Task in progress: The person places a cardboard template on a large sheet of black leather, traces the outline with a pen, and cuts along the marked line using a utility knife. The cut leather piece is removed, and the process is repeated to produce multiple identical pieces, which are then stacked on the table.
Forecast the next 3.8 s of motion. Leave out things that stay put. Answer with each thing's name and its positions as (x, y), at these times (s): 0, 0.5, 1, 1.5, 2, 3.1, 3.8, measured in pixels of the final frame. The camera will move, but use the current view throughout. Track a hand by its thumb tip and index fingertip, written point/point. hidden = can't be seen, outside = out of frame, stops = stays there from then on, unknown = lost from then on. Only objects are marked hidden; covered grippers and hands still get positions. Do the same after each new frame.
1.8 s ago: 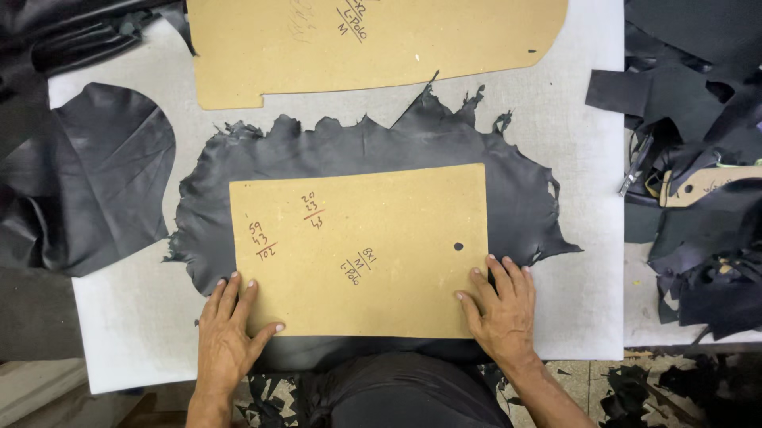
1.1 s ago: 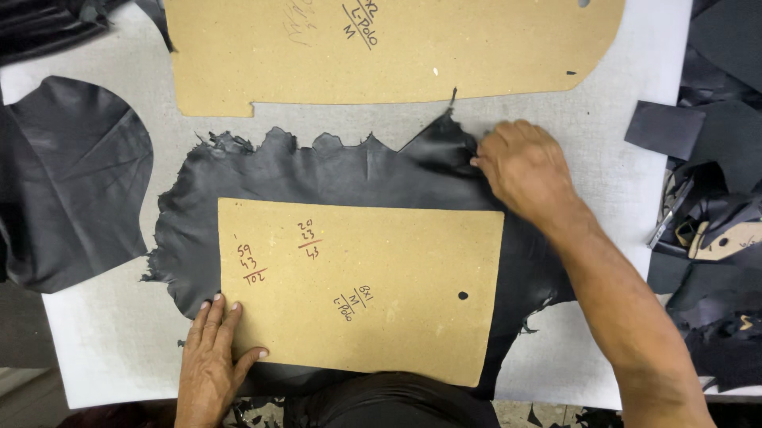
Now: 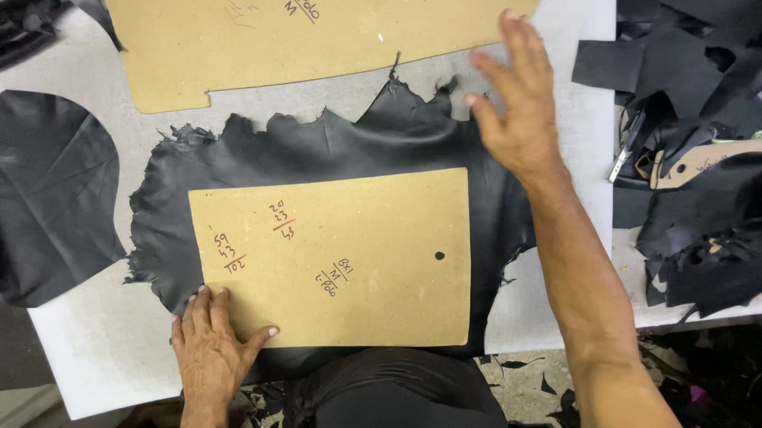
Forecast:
rectangular cardboard template: (336, 262) (336, 240) (337, 234) (310, 235) (335, 234) (386, 228) (376, 235)
ragged black leather hide: (333, 151) (333, 151) (336, 142) (321, 142) stops
left hand: (274, 329)/(222, 291) (285, 324)/(239, 284) (285, 323)/(236, 280) (262, 327)/(213, 286) (285, 330)/(240, 285) (284, 310)/(239, 280) (278, 310)/(234, 284)
right hand: (471, 105)/(472, 69) (437, 272)/(454, 238) (529, 247)/(533, 225) (443, 290)/(446, 265) (464, 280)/(470, 260) (489, 275)/(499, 253) (482, 273)/(486, 250)

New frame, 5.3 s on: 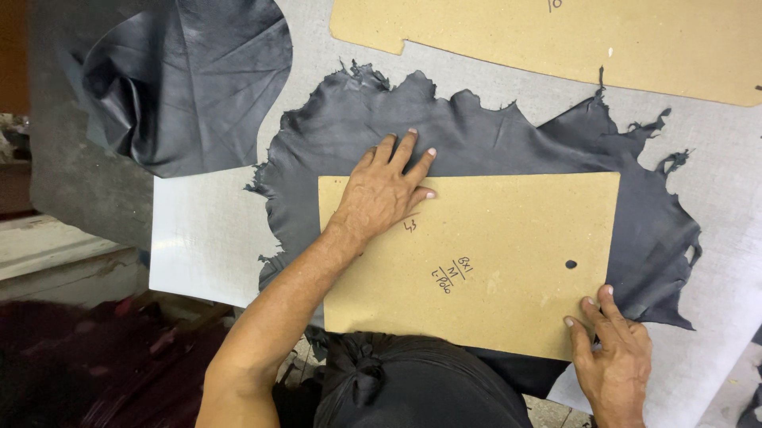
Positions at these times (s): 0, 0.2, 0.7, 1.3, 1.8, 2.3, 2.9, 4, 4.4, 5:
rectangular cardboard template: (467, 262) (466, 262) (472, 247) (468, 247) stops
silver utility knife: outside outside outside outside outside outside hidden (367, 140) (630, 175) (622, 185)
left hand: (434, 194)/(431, 151) (428, 204)/(410, 157) (444, 250)/(417, 180) (444, 255)/(419, 174) (430, 266)/(409, 171) (418, 256)/(399, 168) (426, 236)/(414, 167) (435, 249)/(399, 176) (425, 251)/(388, 169) (421, 249)/(395, 163)
right hand: (570, 324)/(586, 305) (567, 326)/(586, 304) (563, 324)/(583, 302) (559, 317)/(582, 294) (585, 321)/(590, 297) (563, 316)/(565, 296) outside (387, 154)/(368, 133) (651, 200)/(631, 171) (622, 197)/(625, 196)

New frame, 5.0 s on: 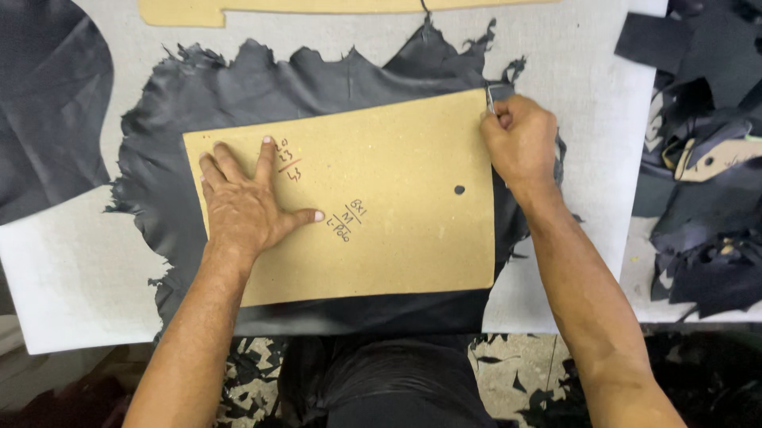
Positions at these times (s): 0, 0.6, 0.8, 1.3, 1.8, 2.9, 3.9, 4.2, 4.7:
rectangular cardboard template: (351, 204) (351, 204) (351, 204) (351, 204) (351, 204) (351, 204) outside outside hidden
silver utility knife: (492, 105) (477, 311) (403, 268) (206, 152) (260, 327) (544, 282) (321, 223) (350, 220) (406, 213)
left hand: (321, 221)/(267, 139) (328, 213)/(293, 135) (294, 183)/(305, 150) (266, 192)/(278, 155) (292, 201)/(311, 135) (277, 246)/(297, 158) outside outside (187, 426)/outside
right hand: (492, 115)/(497, 114) (463, 322)/(475, 318) (280, 258)/(290, 258) (193, 150)/(204, 150) (252, 330)/(263, 328) (558, 286)/(550, 274) (296, 239)/(287, 218) (286, 240)/(277, 224) (402, 215)/(409, 198)

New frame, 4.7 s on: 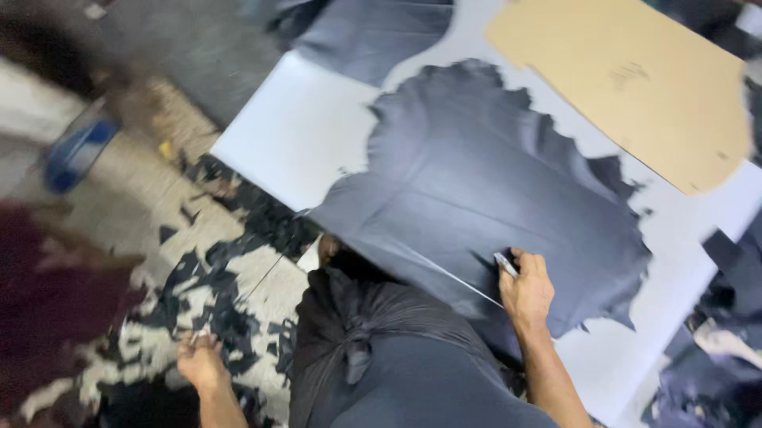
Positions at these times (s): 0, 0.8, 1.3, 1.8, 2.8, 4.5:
long curved cardboard template: (625, 81) (625, 81) (625, 81) (625, 81) (625, 81) (466, 207)
silver utility knife: (507, 265) (580, 315) (556, 293) (497, 228) (616, 159) hidden
rectangular black leather panel: (488, 214) (488, 214) (500, 212) (472, 162) (536, 93) outside
left hand: (197, 314)/(181, 313) (439, 151)/(452, 124) (442, 149)/(455, 125) (442, 158)/(454, 127) (436, 136)/(452, 104) (334, 132)/(330, 120)
right hand: (507, 265)/(518, 257) (554, 300)/(593, 324) (547, 289)/(560, 302) (485, 216)/(508, 222) (570, 158)/(558, 145) (751, 266)/outside

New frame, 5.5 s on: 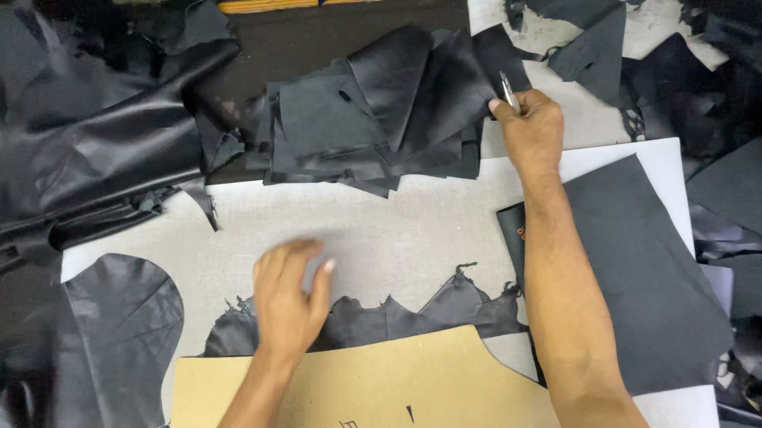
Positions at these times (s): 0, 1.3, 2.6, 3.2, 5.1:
silver utility knife: (510, 93) (582, 65) (494, 88) hidden (613, 393)
small dark leather piece: (387, 83) (375, 88) (377, 105) (401, 120) hidden
small dark leather piece: (476, 77) (515, 66) (462, 70) (474, 92) (474, 92)
left hand: (328, 266)/(317, 250) (404, 94)/(348, 66) (390, 150)/(373, 101) (543, 273)/(502, 256) unknown
right hand: (497, 105)/(507, 109) (551, 58)/(569, 40) (464, 103)/(492, 82) outside (621, 386)/(629, 390)

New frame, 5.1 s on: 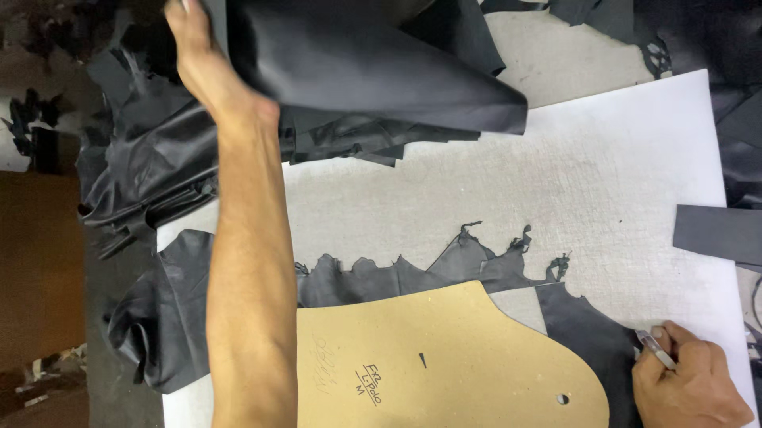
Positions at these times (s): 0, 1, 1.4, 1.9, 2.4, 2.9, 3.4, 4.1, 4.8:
long curved cardboard template: (411, 366) (411, 366) (411, 366) (411, 366) (411, 366) (411, 366) (411, 366) (420, 349) (430, 286)
silver utility knife: (656, 350) (659, 352) (663, 353) (461, 102) (473, 110) (465, 113) (477, 105) (522, 237) (602, 421)
rectangular black leather panel: hidden (334, 118) (339, 123) (330, 115) (366, 114) (381, 110) (364, 84) (336, 185) (336, 185)
right hand: (665, 342)/(675, 347) (670, 353)/(675, 359) (666, 348)/(668, 350) (445, 118)/(467, 107) (455, 127)/(464, 112) (450, 127)/(456, 123) (456, 113)/(458, 113) (494, 242)/(503, 242) (579, 417)/(598, 396)

